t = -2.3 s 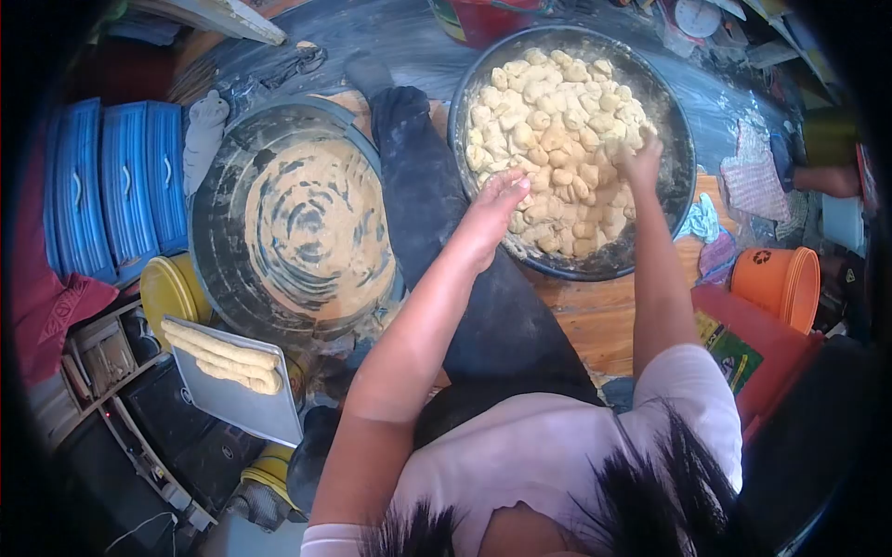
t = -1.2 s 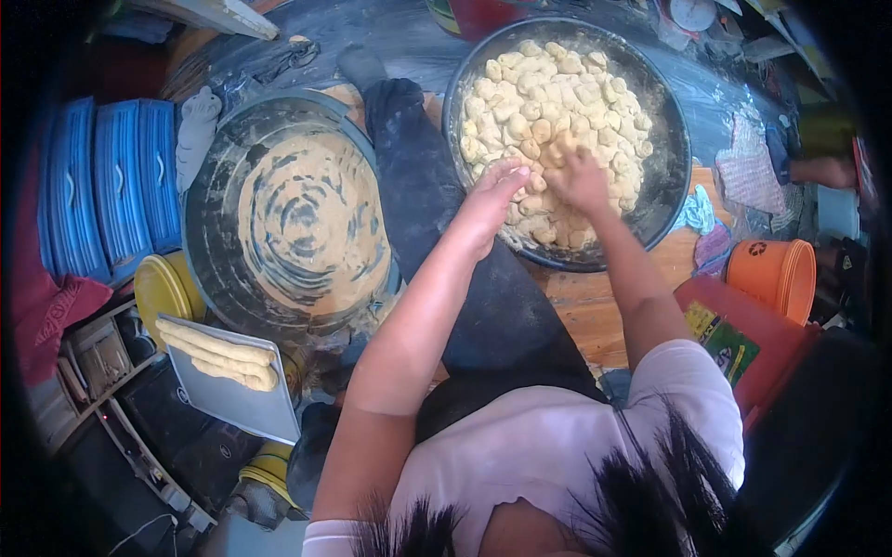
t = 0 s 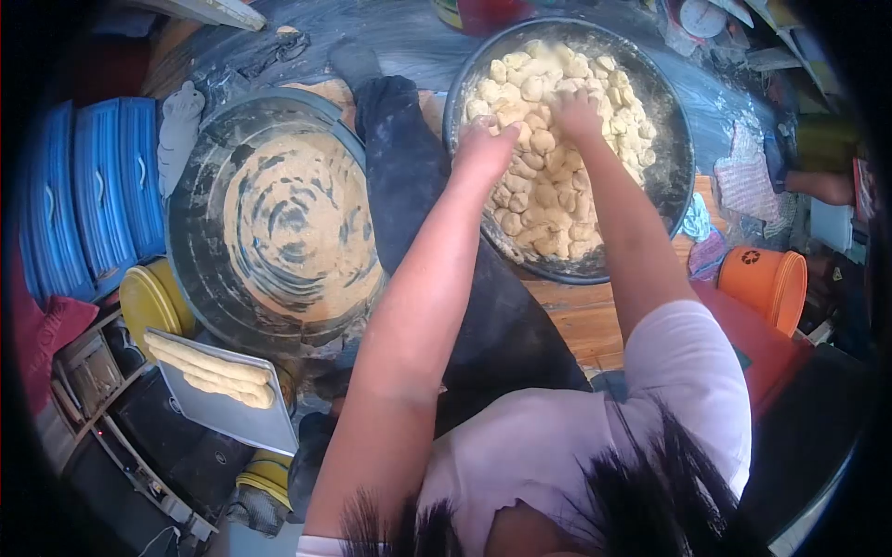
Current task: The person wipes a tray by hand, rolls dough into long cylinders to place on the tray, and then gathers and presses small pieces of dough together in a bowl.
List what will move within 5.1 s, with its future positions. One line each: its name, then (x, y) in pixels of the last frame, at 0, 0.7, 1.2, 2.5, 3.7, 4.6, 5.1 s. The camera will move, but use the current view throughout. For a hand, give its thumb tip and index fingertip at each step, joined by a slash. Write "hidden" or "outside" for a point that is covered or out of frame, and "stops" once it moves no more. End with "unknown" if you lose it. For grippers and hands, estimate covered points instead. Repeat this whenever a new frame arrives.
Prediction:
left hand: (517, 122)/(491, 119) (517, 135)/(493, 129) (521, 134)/(499, 130) (525, 132)/(504, 132) (523, 140)/(501, 141) (520, 142)/(498, 142) (527, 139)/(505, 138)
right hand: (549, 103)/(559, 92) (560, 89)/(587, 83) (521, 166)/(532, 136) (534, 130)/(556, 103) (571, 118)/(599, 115) (570, 119)/(606, 119) (526, 167)/(529, 143)

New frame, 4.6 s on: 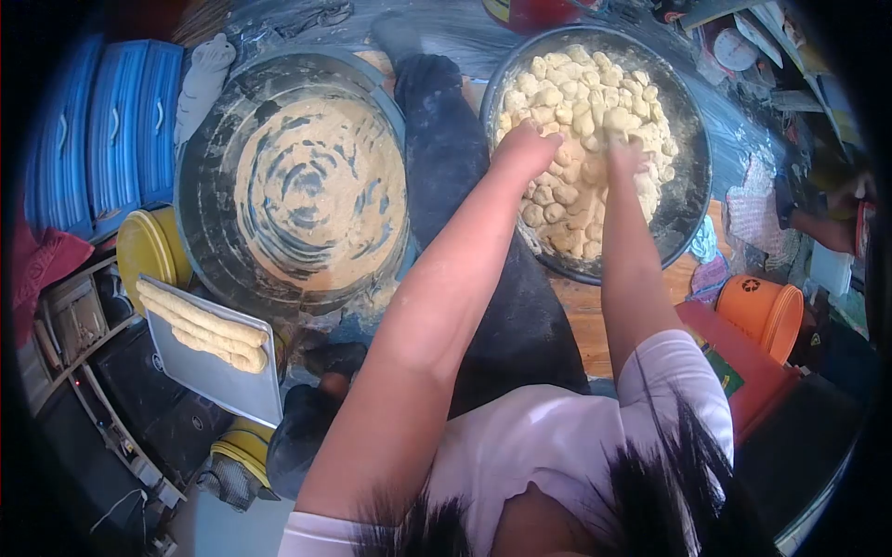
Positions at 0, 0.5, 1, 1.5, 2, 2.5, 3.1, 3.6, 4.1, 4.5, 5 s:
left hand: (560, 135)/(536, 132) (567, 133)/(544, 130) (562, 128)/(537, 126) (557, 140)/(534, 136) (557, 136)/(531, 129) (558, 138)/(531, 131) (556, 144)/(532, 136) (558, 144)/(530, 137) (563, 145)/(534, 135) (555, 142)/(528, 136) (572, 153)/(551, 135)
right hand: (601, 125)/(633, 131) (559, 161)/(563, 140) (535, 99)/(557, 80) (607, 115)/(631, 99) (534, 169)/(543, 141) (550, 144)/(574, 121) (608, 127)/(639, 133) (628, 181)/(641, 160) (569, 183)/(584, 163) (606, 135)/(635, 134) (571, 228)/(588, 190)

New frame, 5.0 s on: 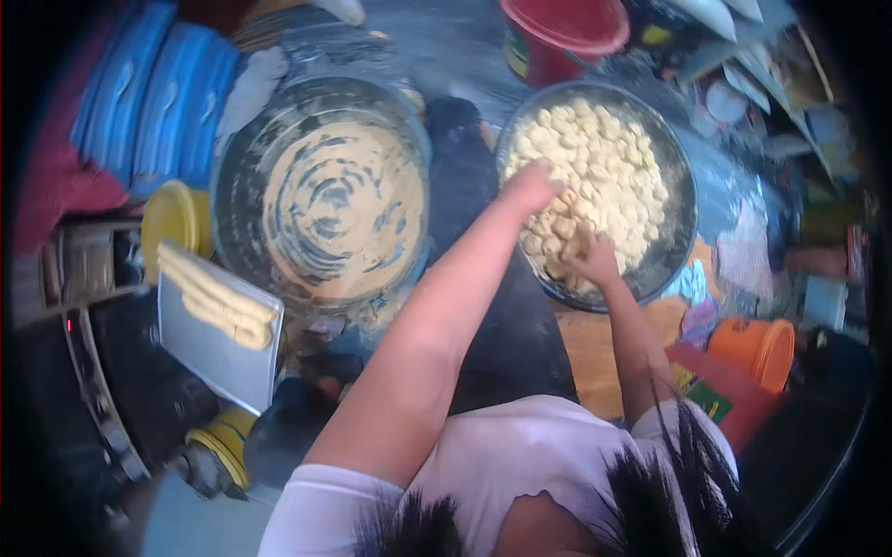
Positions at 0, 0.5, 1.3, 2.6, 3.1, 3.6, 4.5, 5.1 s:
long dough rope: hidden (368, 197) (368, 197) (383, 181) (318, 249) (323, 190) (356, 183) (355, 188)
pile of small dough pieces: (588, 184) (594, 179) (599, 158) stops
left hand: (565, 180)/(550, 167) (525, 278)/(516, 250) (335, 279)/(332, 279) (342, 265)/(351, 264) (321, 266)/(338, 265) (336, 266)/(345, 267) (340, 274)/(331, 281) (310, 241)/(329, 234)
right hand: (566, 256)/(582, 223) (556, 244)/(561, 224) (375, 200)/(381, 185) (390, 175)/(400, 164) (307, 247)/(308, 232) (314, 173)/(313, 163) (372, 202)/(376, 175) (350, 213)/(347, 211)

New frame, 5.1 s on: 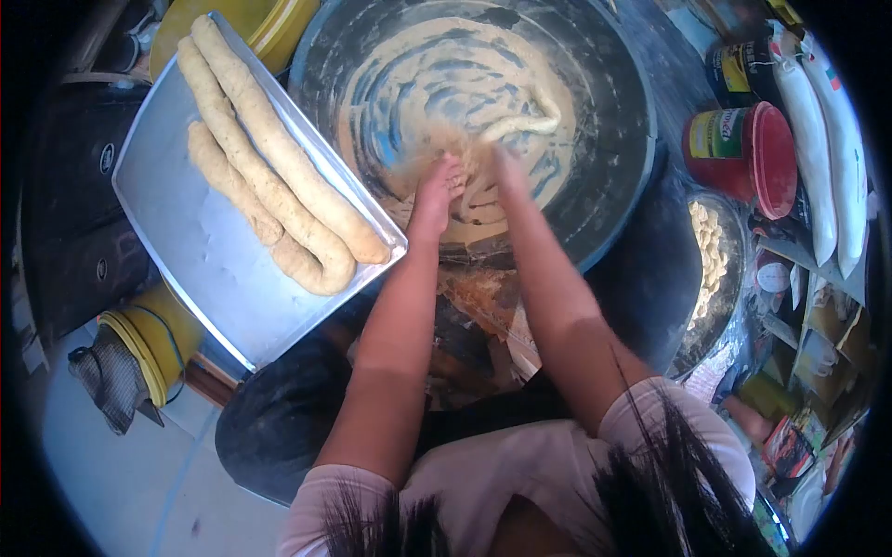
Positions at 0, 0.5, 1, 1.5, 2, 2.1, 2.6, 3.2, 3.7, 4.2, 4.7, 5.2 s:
long dough rope: (510, 127) (513, 139) (509, 182) (701, 230) (475, 267) (465, 303) (551, 427) (526, 445) (323, 389) (141, 365) (139, 138) (157, 130)
left hand: (441, 155)/(459, 159) (438, 206)/(438, 205) (512, 243)/(466, 196) (739, 282)/(722, 224) outside/(110, 442) (353, 439)/(262, 318) (510, 401)/(508, 344) (606, 500)/(600, 473) (108, 441)/(103, 380) unknown
right hand: (486, 148)/(480, 142) (468, 225)/(453, 199) (515, 173)/(508, 163) (780, 301)/(795, 222) (547, 245)/(543, 230) (571, 255)/(551, 230) outside/(522, 479) (600, 455)/(593, 351) (468, 380)/(451, 342) (163, 394)/(119, 324) (183, 131)/(173, 112) (170, 122)/(171, 112)

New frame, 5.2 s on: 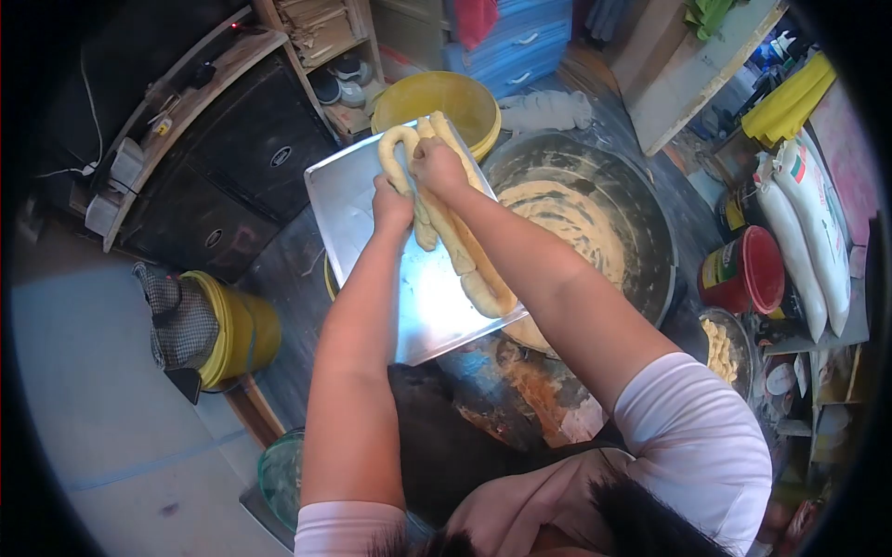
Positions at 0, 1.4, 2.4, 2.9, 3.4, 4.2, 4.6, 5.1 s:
empty metal baking tray: (259, 510) (259, 510) (259, 510) (259, 510) (310, 529) hidden hidden (625, 326)
left hand: (411, 191)/(385, 173) (435, 176)/(426, 174) (604, 358)/(592, 317) (320, 472)/(276, 470) (301, 545)/(294, 552) unknown
right hand: (417, 166)/(417, 160) (532, 308)/(549, 263) (697, 327)/(674, 301) (611, 415)/(575, 382) (584, 428)/(551, 398) unknown

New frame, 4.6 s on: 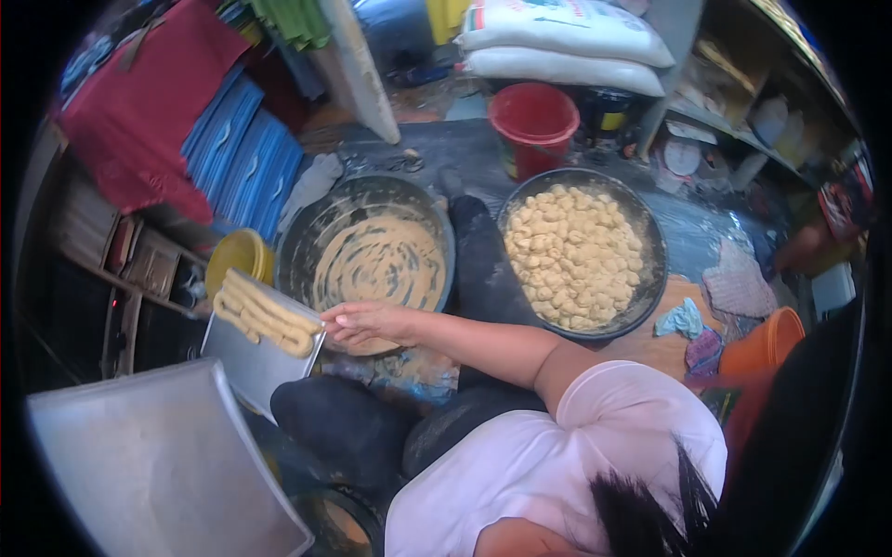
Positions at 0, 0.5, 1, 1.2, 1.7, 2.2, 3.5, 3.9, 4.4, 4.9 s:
empty metal baking tray: hidden (391, 282) (446, 257) (454, 269) (489, 228) (445, 254) (438, 281) (440, 283) (412, 287) (278, 367)

